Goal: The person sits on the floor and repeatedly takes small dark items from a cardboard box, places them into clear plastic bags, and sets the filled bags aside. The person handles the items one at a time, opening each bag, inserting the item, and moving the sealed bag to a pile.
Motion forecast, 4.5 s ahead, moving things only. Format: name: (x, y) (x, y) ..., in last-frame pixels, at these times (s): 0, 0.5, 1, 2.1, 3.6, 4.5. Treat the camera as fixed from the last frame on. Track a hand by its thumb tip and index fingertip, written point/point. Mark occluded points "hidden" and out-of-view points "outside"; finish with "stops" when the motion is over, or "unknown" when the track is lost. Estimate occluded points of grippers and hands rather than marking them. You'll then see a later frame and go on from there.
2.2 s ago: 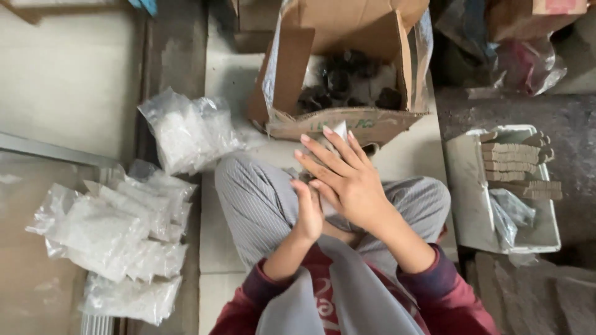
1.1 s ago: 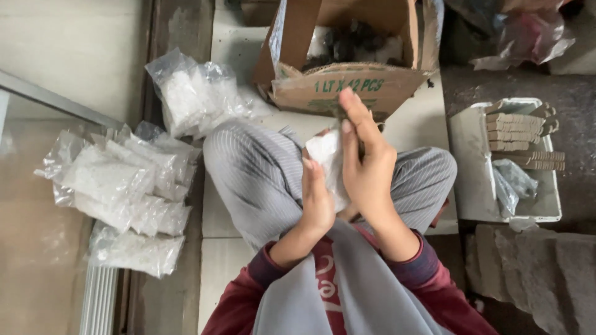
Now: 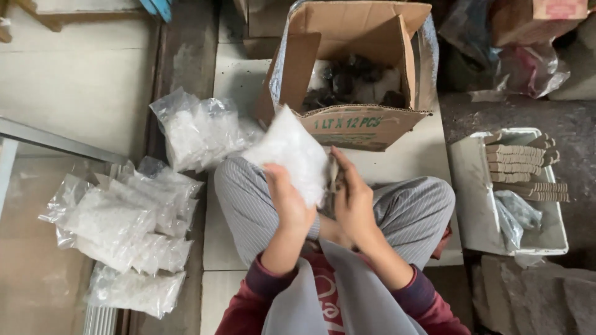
clear plastic bag of white granules: (291, 156) (299, 145) (318, 167) (322, 192) (327, 204) (333, 198)
olive-beige wiping cloth: (333, 181) (344, 201) (349, 207) (375, 183) (344, 182) (365, 209)
left hand: (269, 162)/(279, 140) (262, 136)/(289, 113) (286, 153)/(282, 156) (324, 179)/(322, 195) (322, 189)/(331, 199) (327, 188)/(330, 178)
right hand: (347, 176)/(338, 148) (338, 176)/(337, 179) (348, 175)/(345, 186) (370, 181)/(376, 159) (332, 200)/(312, 188) (348, 187)/(337, 158)

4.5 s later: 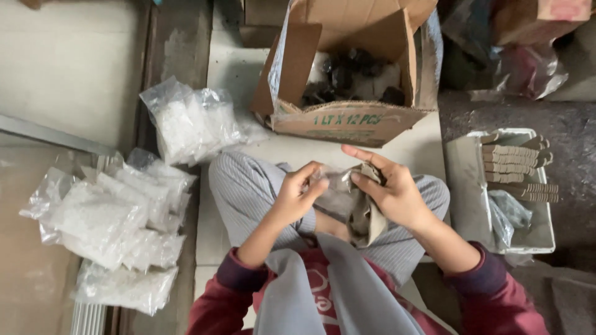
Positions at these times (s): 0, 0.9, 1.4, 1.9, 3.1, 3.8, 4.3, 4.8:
clear plastic bag of white granules: (333, 194) (335, 198) (333, 208) (327, 200) (335, 218) (321, 212) (314, 201) (323, 207)
olive-beige wiping cloth: (367, 207) (368, 211) (369, 207) (366, 204) (374, 196) (345, 185) (392, 191) (377, 180)
left hand: (328, 183)/(331, 173) (343, 188)/(330, 176) (343, 187)/(340, 187) (338, 179)/(333, 183) (350, 181)/(357, 183) (329, 183)/(331, 186) (326, 169)/(331, 175) (336, 164)/(343, 173)
right hand: (350, 184)/(340, 153) (351, 188)/(338, 145) (347, 198)/(349, 159) (346, 214)/(349, 157) (374, 183)/(375, 189) (343, 210)/(337, 200) (409, 198)/(407, 196) (361, 204)/(368, 197)

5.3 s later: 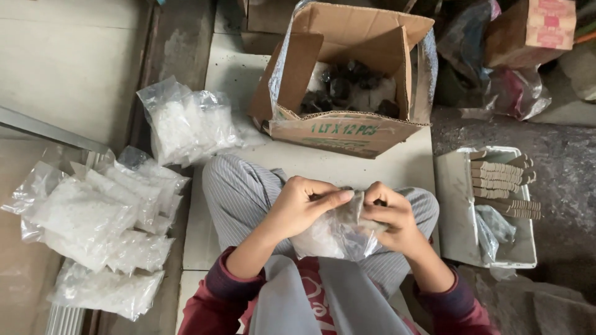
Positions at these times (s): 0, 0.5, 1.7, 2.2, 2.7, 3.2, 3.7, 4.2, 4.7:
clear plastic bag of white granules: (331, 234) (333, 223) (320, 173) (308, 195) (322, 172) (313, 165) (302, 167) (298, 168) (327, 172)
olive-beige wiping cloth: (359, 210) (359, 202) (358, 170) (357, 172) (357, 174) (370, 181) (352, 201) (386, 203) (324, 175)
left hand: (346, 193)/(349, 199) (349, 186)/(350, 194) (293, 158)/(315, 169) (254, 161)/(260, 173) (289, 136)/(308, 119) (309, 146)/(301, 145) (293, 170)/(275, 149) (276, 171)/(282, 140) (298, 189)/(323, 196)
right hand: (355, 227)/(363, 226) (348, 223)/(360, 222) (336, 201)/(350, 166) (358, 198)/(343, 204) (357, 182)/(352, 169) (356, 188)/(361, 186) (353, 187)/(337, 185) (397, 221)/(390, 227) (319, 193)/(317, 164)

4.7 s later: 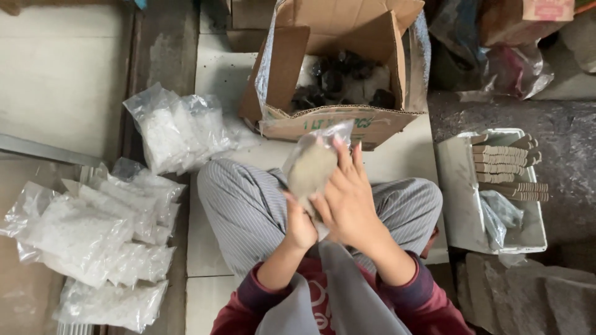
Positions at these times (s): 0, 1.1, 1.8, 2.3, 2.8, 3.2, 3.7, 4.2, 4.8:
clear plastic bag of white granules: (317, 167) (331, 195) (341, 163) (302, 172) (327, 213) (312, 173) (292, 158) (289, 158) (272, 160)
olive-beige wiping cloth: (313, 171) (359, 165) (369, 197) (397, 207) (349, 158) (345, 179) (364, 186) (339, 193) (357, 175)
left hand: (289, 187)/(316, 192) (321, 194)/(320, 222) (308, 161)/(275, 137) (264, 170)/(315, 131) (299, 192)/(320, 152) (287, 158)/(302, 129) (291, 157)/(287, 153) (296, 151)/(282, 150) (257, 147)/(255, 142)
right hand: (309, 190)/(304, 160) (361, 170)/(337, 134) (373, 177)/(365, 197) (328, 217)/(347, 181) (353, 169)/(344, 167) (337, 183)/(346, 203) (357, 181)/(348, 186) (346, 173)/(342, 176) (401, 163)/(360, 132)

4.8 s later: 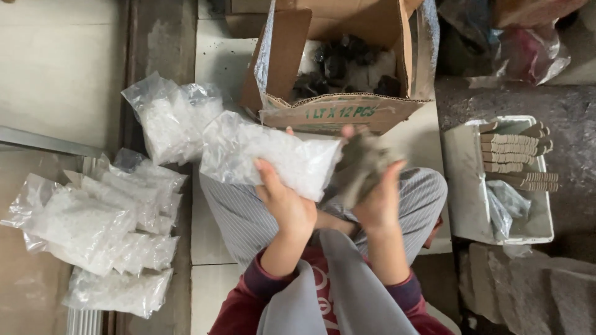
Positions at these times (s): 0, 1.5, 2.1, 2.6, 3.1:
clear plastic bag of white granules: (272, 156) (64, 302) (53, 302) hidden hidden
olive-beige wiping cloth: (361, 167) (173, 260) (199, 235) stops
left hand: (256, 143)/(254, 137) (101, 293)/(64, 303) (102, 275)/(83, 284) (310, 106)/(310, 84) (337, 109)/(337, 107)
right hand: (406, 157)/(364, 125) (152, 286)/(159, 282) (178, 249)/(167, 229) (365, 123)/(355, 115) (367, 73)/(360, 71)

